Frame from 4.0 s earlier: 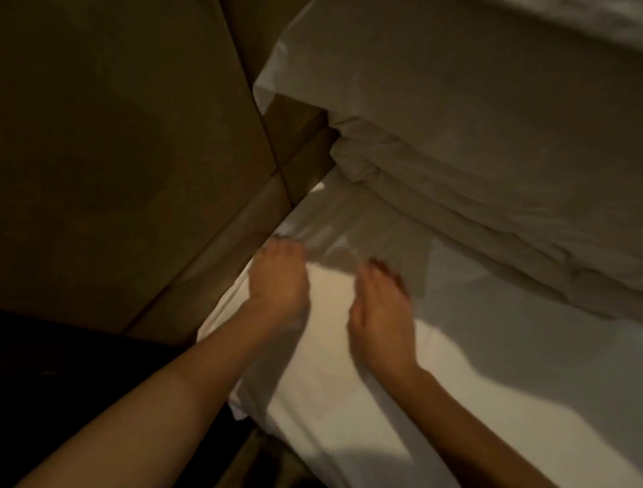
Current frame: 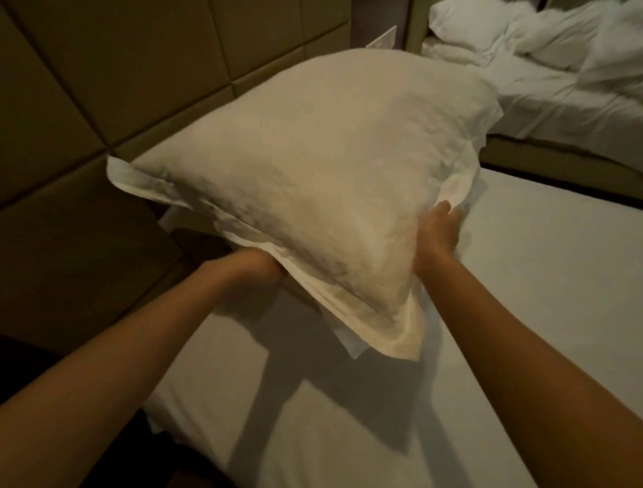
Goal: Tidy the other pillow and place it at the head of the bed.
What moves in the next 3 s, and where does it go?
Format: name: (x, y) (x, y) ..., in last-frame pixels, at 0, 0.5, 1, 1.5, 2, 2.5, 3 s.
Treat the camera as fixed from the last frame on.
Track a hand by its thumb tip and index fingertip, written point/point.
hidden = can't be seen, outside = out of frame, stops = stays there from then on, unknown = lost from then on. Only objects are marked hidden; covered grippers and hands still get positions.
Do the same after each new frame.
white pillow with flanged pillowcase: (327, 171) (328, 173) (330, 177) (345, 187) (344, 172) (346, 180) (340, 178)
left hand: (292, 273)/(285, 272) (285, 132)/(286, 121) (317, 137)/(314, 117) (304, 96)/(292, 112) (303, 73)/(290, 61) (337, 111)/(336, 99) (366, 113)/(357, 93)
right hand: (443, 203)/(447, 205) (358, 191)/(378, 176) (339, 143)/(357, 125) (403, 118)/(415, 124) (411, 94)/(417, 88) (373, 116)/(393, 105) (379, 116)/(400, 102)

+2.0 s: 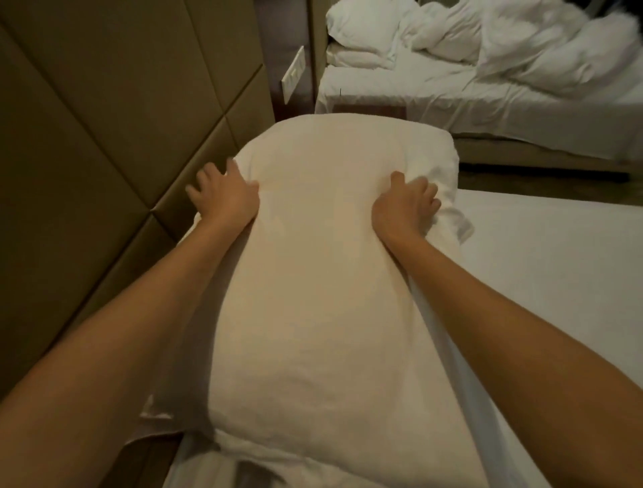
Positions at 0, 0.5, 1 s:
white pillow with flanged pillowcase: (321, 262) (328, 274) (334, 290)
left hand: (249, 177)/(225, 161) (309, 221)/(298, 197) (359, 235)/(336, 205)
right hand: (397, 191)/(397, 177) (358, 222)/(373, 198) (377, 236)/(391, 207)

